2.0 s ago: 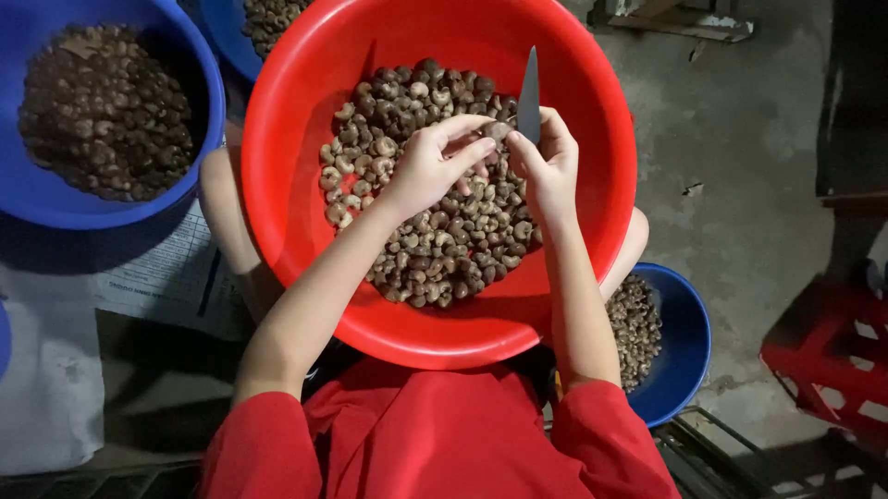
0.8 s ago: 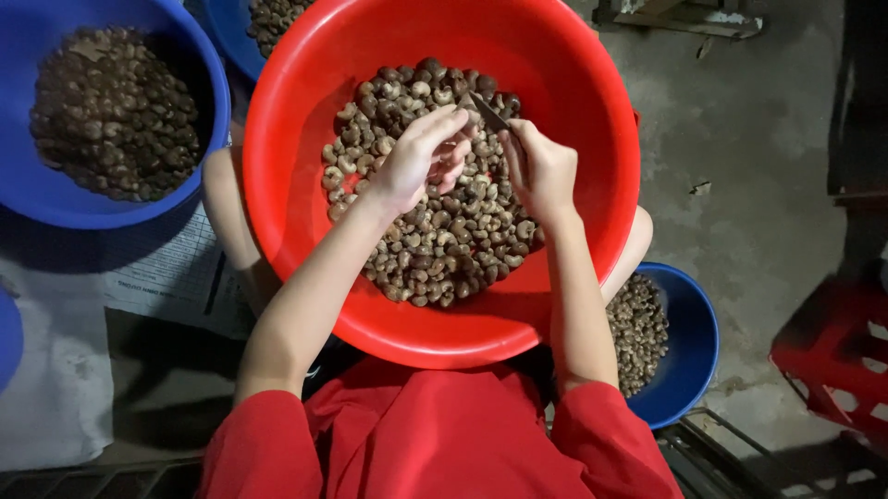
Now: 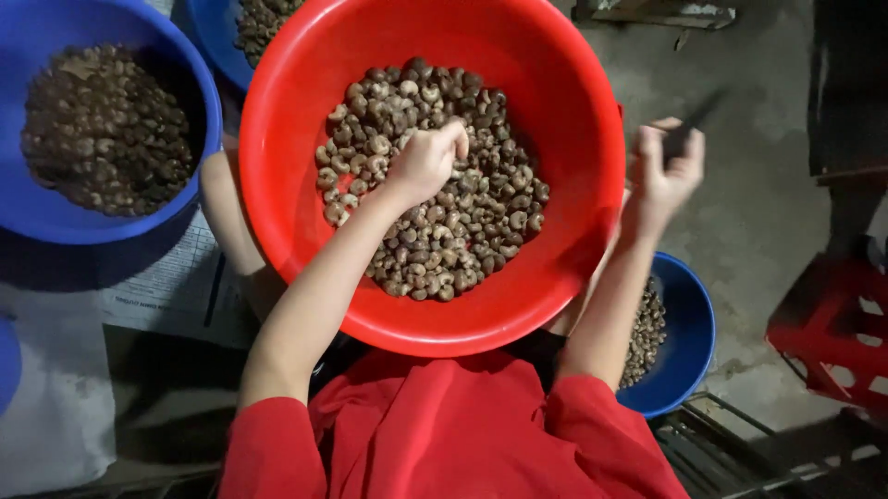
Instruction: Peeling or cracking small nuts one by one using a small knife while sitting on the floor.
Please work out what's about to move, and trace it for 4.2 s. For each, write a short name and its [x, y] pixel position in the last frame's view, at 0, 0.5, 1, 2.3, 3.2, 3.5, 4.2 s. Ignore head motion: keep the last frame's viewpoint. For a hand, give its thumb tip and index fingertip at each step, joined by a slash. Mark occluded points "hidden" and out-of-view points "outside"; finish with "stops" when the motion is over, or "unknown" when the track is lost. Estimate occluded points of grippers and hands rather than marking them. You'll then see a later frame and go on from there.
small knife: [688, 128] [703, 132] [494, 97] [515, 113] [499, 116] [530, 105] [512, 111]
brown cashew nut: hidden hidden [461, 116] [485, 138] [462, 111] [472, 135] [458, 119]
left hand: [453, 142]/[464, 151] [475, 139]/[476, 135] [459, 125]/[457, 112] [473, 146]/[479, 137] [457, 122]/[465, 143] [472, 140]/[469, 154] [460, 126]/[470, 130]
right hand: [652, 124]/[663, 123] [669, 131]/[674, 140] [497, 117]/[488, 119] [522, 143]/[512, 134] [514, 136]/[511, 130] [532, 127]/[519, 130] [510, 131]/[500, 141]

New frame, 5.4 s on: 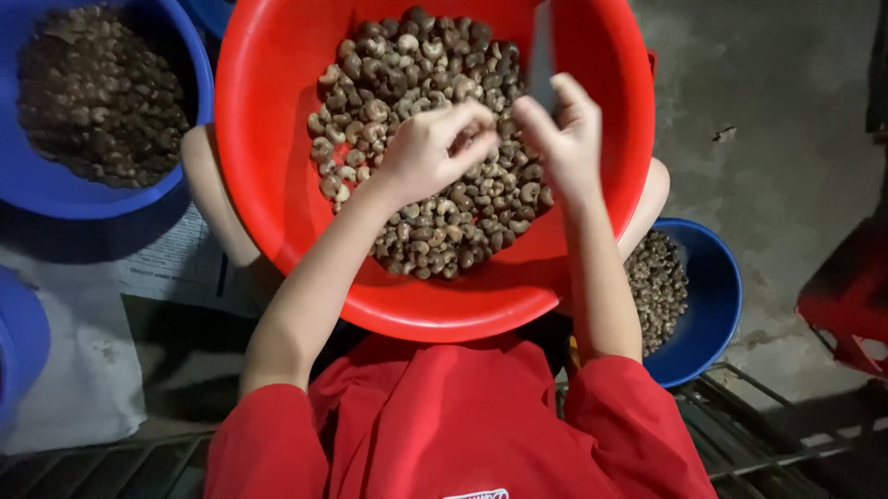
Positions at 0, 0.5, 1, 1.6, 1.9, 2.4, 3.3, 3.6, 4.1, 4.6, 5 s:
small knife: [541, 58] [744, 129] [634, 40] [487, 89] [492, 81] [515, 71] [516, 83] [513, 95] [516, 78] [530, 87] [529, 67]
brown cashew nut: hidden hidden hidden [451, 69] [453, 75] [470, 87] [481, 92] [471, 82] [489, 122] [492, 103] [481, 86]
left hand: [491, 134]/[489, 132] [452, 240]/[436, 226] [427, 235]/[432, 227] [451, 91]/[447, 56] [453, 90]/[448, 59] [468, 107]/[470, 77] [474, 113]/[479, 114] [471, 96]/[473, 121] [485, 141]/[481, 111] [496, 111]/[503, 85] [488, 101]/[497, 99]
right hand: [520, 106]/[526, 94] [726, 118]/[736, 126] [620, 62]/[619, 50] [512, 118]/[511, 101] [519, 108]/[522, 94] [524, 98]/[525, 94] [529, 107]/[516, 103] [524, 113]/[526, 104] [507, 115]/[510, 104] [498, 113]/[510, 102] [539, 96]/[523, 91]

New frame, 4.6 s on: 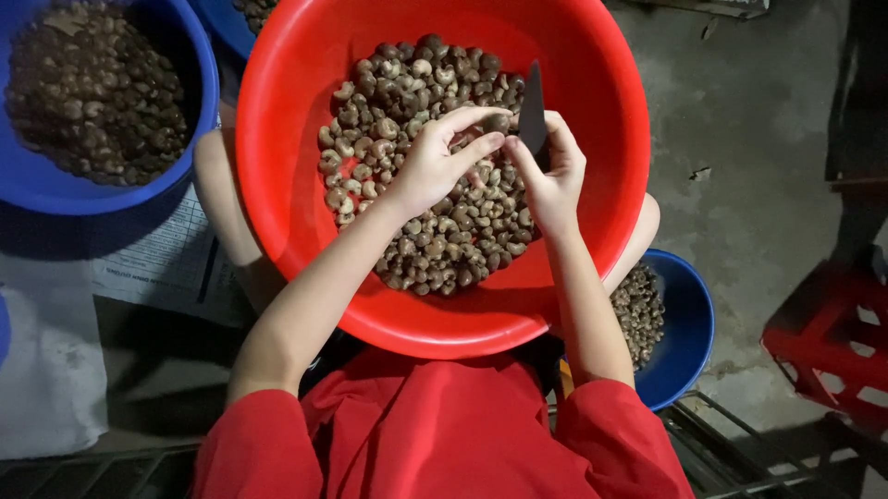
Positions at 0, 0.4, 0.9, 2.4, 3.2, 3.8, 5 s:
small knife: [533, 114] [533, 96] [526, 102] [519, 113] [715, 121] [753, 95] [530, 100]
brown cashew nut: [497, 126] [487, 109] [477, 114] [485, 118] [698, 159] hidden hidden
left hand: [501, 133]/[508, 110] [494, 124]/[501, 122] [478, 123]/[480, 115] [485, 135]/[485, 135] [475, 180]/[477, 178] [523, 209]/[523, 204] [492, 106]/[499, 85]
right hand: [502, 136]/[514, 126] [541, 122]/[526, 117] [531, 127]/[522, 120] [536, 129]/[531, 127] [692, 134]/[689, 147] [743, 114]/[724, 125] [538, 120]/[529, 120]

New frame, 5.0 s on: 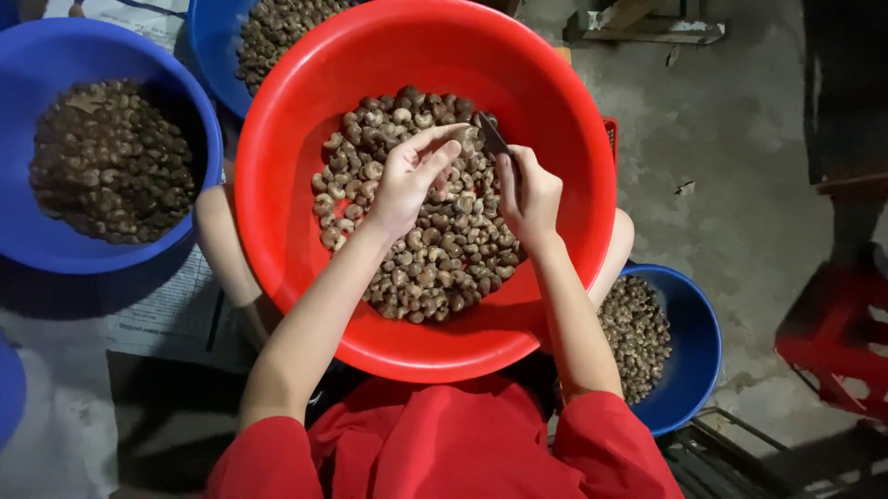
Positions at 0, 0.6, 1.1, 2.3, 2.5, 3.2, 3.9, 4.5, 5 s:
small knife: [494, 136] [491, 146] [510, 134] [513, 131] [518, 133] [652, 147] [391, 234] [467, 169] [489, 133]
brown cashew nut: [469, 137] [463, 138] [491, 163] [473, 153] [500, 179] hidden hidden hidden hidden
brown cashew nut: hidden hidden hidden hidden hidden hidden hidden [446, 176] [457, 155]
left hand: [459, 143]/[465, 124] [459, 147]/[458, 128] [477, 173]/[482, 158] [471, 161]/[470, 140] [494, 187]/[494, 173] [152, 145]/[158, 142] [130, 159]/[140, 164] [444, 194]/[445, 170] [455, 171]/[452, 144]
right hand: [503, 153]/[496, 153] [501, 160]/[502, 159] [491, 164]/[498, 155] [520, 146]/[512, 162] [509, 172]/[514, 161] [629, 140]/[641, 164] [414, 242]/[402, 219] [446, 189]/[452, 197] [480, 156]/[480, 163]

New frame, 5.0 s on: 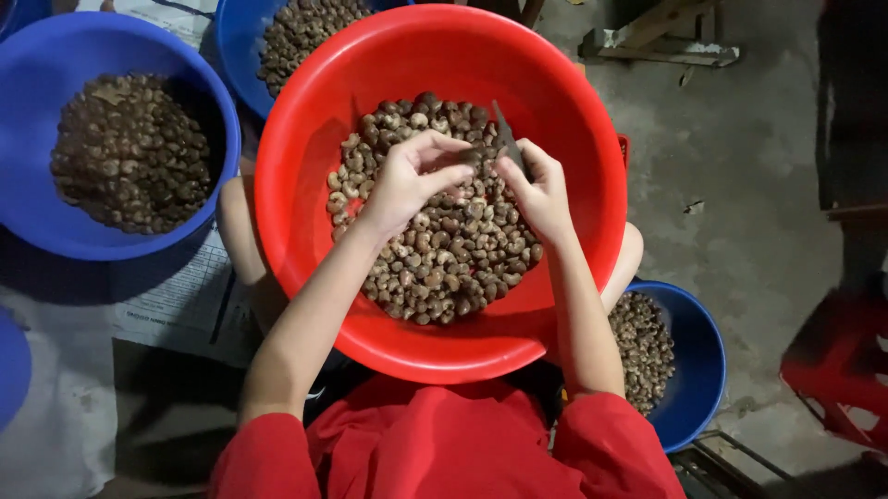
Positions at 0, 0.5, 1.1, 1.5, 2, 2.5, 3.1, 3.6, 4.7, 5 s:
small knife: [506, 137] [498, 144] [505, 131] [520, 143] [491, 154] [494, 166] [510, 146] [500, 152] [706, 182] [687, 153]
brown cashew nut: [475, 157] [453, 131] [486, 163] [489, 172] [457, 149] [461, 154] [483, 183] [463, 165] hidden hidden
left hand: [472, 171]/[471, 146] [451, 142]/[445, 133] [479, 177]/[477, 160] [464, 172]/[470, 173] [460, 160]/[457, 140] [461, 164]/[458, 143] [490, 192]/[490, 169] [472, 174]/[473, 166] [413, 238]/[413, 218] [440, 227]/[447, 220]
right hand: [497, 160]/[496, 166] [505, 158]/[504, 155] [501, 160]/[493, 157] [501, 173]/[506, 160] [503, 170]/[507, 161] [509, 173]/[510, 169] [497, 176]/[501, 172] [512, 171]/[508, 168] [678, 182]/[696, 188] [661, 165]/[668, 160]

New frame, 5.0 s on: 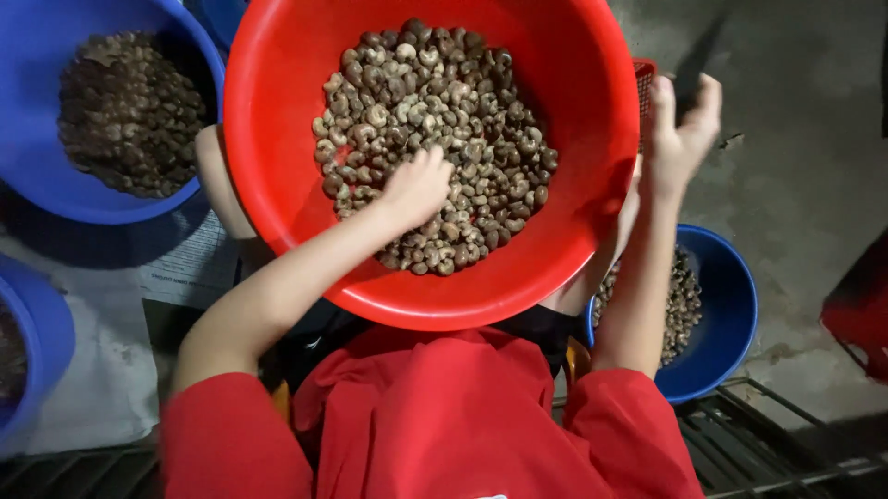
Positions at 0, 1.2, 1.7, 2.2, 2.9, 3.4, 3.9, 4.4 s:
small knife: [694, 67] [501, 49] [482, 81] [493, 66] [483, 67] [480, 82] stops
brown cashew nut: hidden [463, 98] [437, 80] [445, 95] [434, 82] [428, 78] [457, 109] [436, 90]
left hand: [427, 177]/[435, 169] [462, 111]/[466, 95] [436, 90]/[445, 85] [444, 106]/[442, 88] [436, 92]/[437, 75] [427, 83]/[427, 64] [456, 119]/[455, 94] [438, 98]/[443, 118]
right hand: [662, 84]/[671, 78] [477, 84]/[487, 78] [492, 99]/[488, 89] [497, 88]/[489, 93] [492, 94]/[485, 86] [490, 98]/[491, 86] [476, 107]/[476, 96] [497, 101]/[484, 100]

